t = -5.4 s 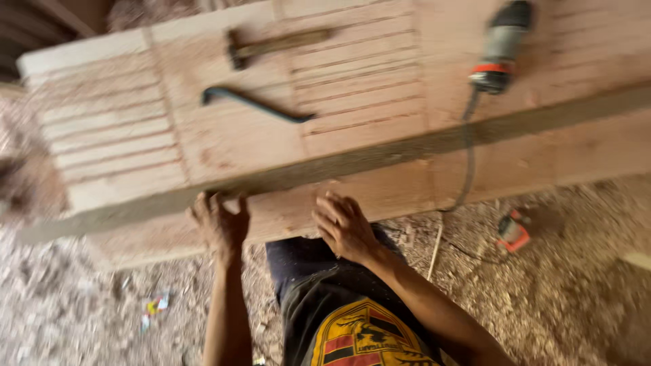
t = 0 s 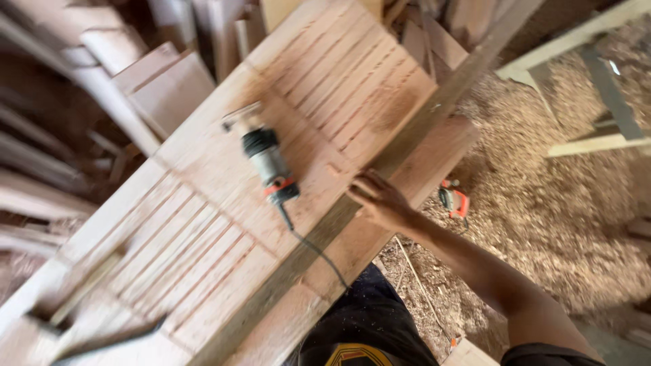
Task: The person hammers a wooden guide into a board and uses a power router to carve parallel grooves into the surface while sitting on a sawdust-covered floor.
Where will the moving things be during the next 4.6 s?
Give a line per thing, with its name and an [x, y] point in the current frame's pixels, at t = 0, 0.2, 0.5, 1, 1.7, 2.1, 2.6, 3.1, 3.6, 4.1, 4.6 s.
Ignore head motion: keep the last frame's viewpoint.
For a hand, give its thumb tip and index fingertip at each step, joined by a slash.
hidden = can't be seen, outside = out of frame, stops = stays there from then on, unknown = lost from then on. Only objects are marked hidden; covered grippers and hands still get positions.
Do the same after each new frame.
long dark wooden guide strip: [351, 201] [337, 215] [329, 221] [284, 272] outside outside outside outside outside outside outside
right hand: [353, 213]/[346, 190] [355, 208]/[347, 186] [355, 203]/[346, 182] [298, 244]/[290, 231] outside outside outside outside outside outside outside

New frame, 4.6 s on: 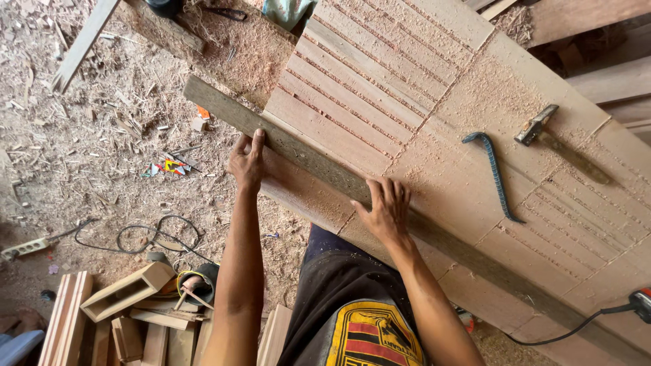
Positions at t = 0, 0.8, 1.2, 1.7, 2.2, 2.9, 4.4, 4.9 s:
long dark wooden guide strip: [419, 226] [432, 233] [416, 226] [402, 214] [402, 209] [397, 216] [615, 349] [615, 349]
wooden-handled hammer: [563, 149] [563, 149] [556, 145] [453, 186] [304, 180] [290, 202] [368, 307] [403, 336]
left hand: [262, 126]/[259, 129] [265, 126]/[267, 128] [261, 125]/[259, 134] [263, 119]/[255, 128] [269, 116]/[261, 122] [266, 116]/[256, 120] [256, 123]/[235, 118] [423, 201]/[416, 195]
right hand: [351, 200]/[366, 177] [304, 148]/[303, 126] [545, 164]/[572, 138] [435, 206]/[437, 193] [304, 188]/[318, 168] [300, 199]/[311, 178] [358, 317]/[358, 319] [391, 340]/[383, 339]

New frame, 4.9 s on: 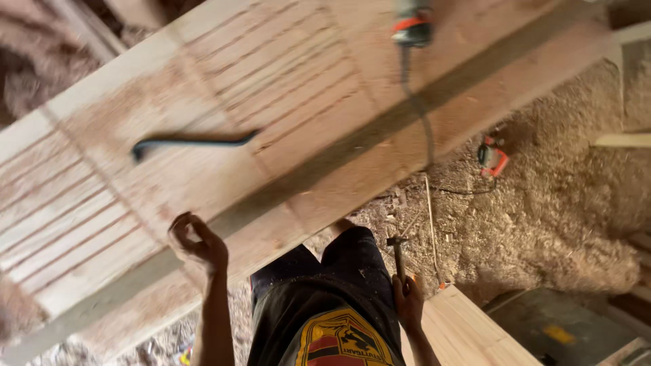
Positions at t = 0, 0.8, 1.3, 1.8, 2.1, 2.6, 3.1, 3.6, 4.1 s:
wooden-handled hammer: [399, 262] [471, 251] [520, 210] [586, 151] [600, 88] [573, 50] [605, 45] [574, 41] [589, 47]
left hand: [191, 214]/[191, 215] [477, 140]/[468, 141] [541, 38]/[533, 36] [550, 44]/[539, 16] [551, 42]/[538, 16] [548, 43]/[536, 18] [547, 41]/[537, 15] stops
right hand: [395, 277]/[397, 281] [463, 263]/[462, 270] [513, 218]/[510, 225] [572, 163]/[568, 176] [596, 104]/[595, 105] [579, 75]/[593, 53] [597, 69]/[608, 50] [596, 60]/[607, 43] [576, 68]/[586, 48]

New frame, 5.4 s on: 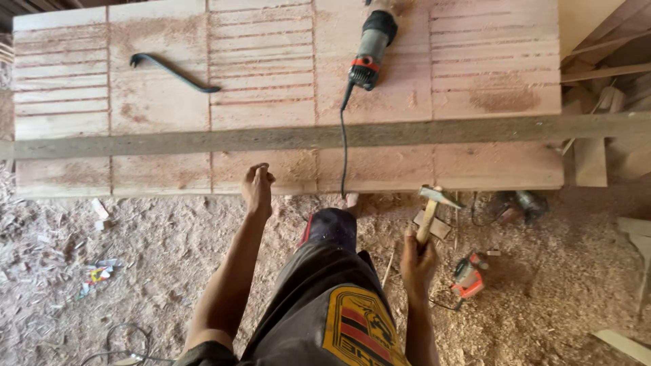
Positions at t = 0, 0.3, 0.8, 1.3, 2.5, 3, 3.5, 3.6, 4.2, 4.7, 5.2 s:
wooden-handled hammer: [427, 218] [372, 256] [333, 211] [301, 209] [300, 185] [297, 176] [254, 213] [250, 227] [254, 259] [245, 197] [222, 53]
left hand: [264, 164]/[269, 160] [267, 196]/[270, 194] [261, 148]/[265, 147] [259, 141]/[264, 111] [268, 143]/[272, 110] [265, 142]/[273, 109] [245, 147]/[250, 139] [241, 150]/[244, 146] [196, 153]/[199, 153] [173, 159]/[161, 132] [175, 152]/[158, 122]
right hand: [411, 234]/[409, 243] [359, 273]/[362, 286] [315, 227]/[319, 226] [281, 217]/[284, 218] [278, 187]/[282, 196] [278, 185]/[280, 195] [244, 219]/[250, 229] [240, 233]/[244, 250] [241, 267]/[242, 286] [235, 205]/[242, 218] [222, 63]/[225, 46]

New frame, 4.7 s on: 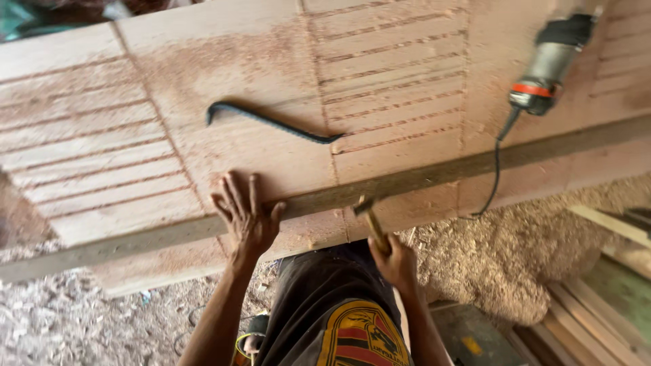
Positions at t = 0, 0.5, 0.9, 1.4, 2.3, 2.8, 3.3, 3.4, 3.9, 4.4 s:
wooden-handled hammer: [374, 226] [325, 60] [334, 55] stops
blue rebar crowbar: [273, 122] [273, 122] [270, 106] [276, 29] [263, 31] [258, 70] [257, 70] [257, 70] [257, 70] hidden
grey and black trim router with orange band: [549, 61] [549, 61] [549, 61] [549, 61] [549, 61] [549, 61] [549, 61] [549, 61] [549, 61] [539, 26]
left hand: [282, 205]/[251, 174] [285, 199]/[249, 168] [288, 203]/[251, 165] [286, 198]/[250, 161] [270, 8]/[266, 29] [275, 58]/[287, 70] [434, 181]/[454, 168] [450, 179]/[461, 166] [504, 120]/[492, 98] [534, 46]/[502, 36]
right hand: [372, 239]/[379, 247] [335, 82]/[337, 56] [310, 121]/[313, 113] [324, 70]/[332, 64] [439, 250]/[442, 245] [400, 271]/[401, 266] [433, 268]/[435, 262] [444, 275]/[445, 270] [497, 268]/[498, 265] [568, 213]/[565, 210]

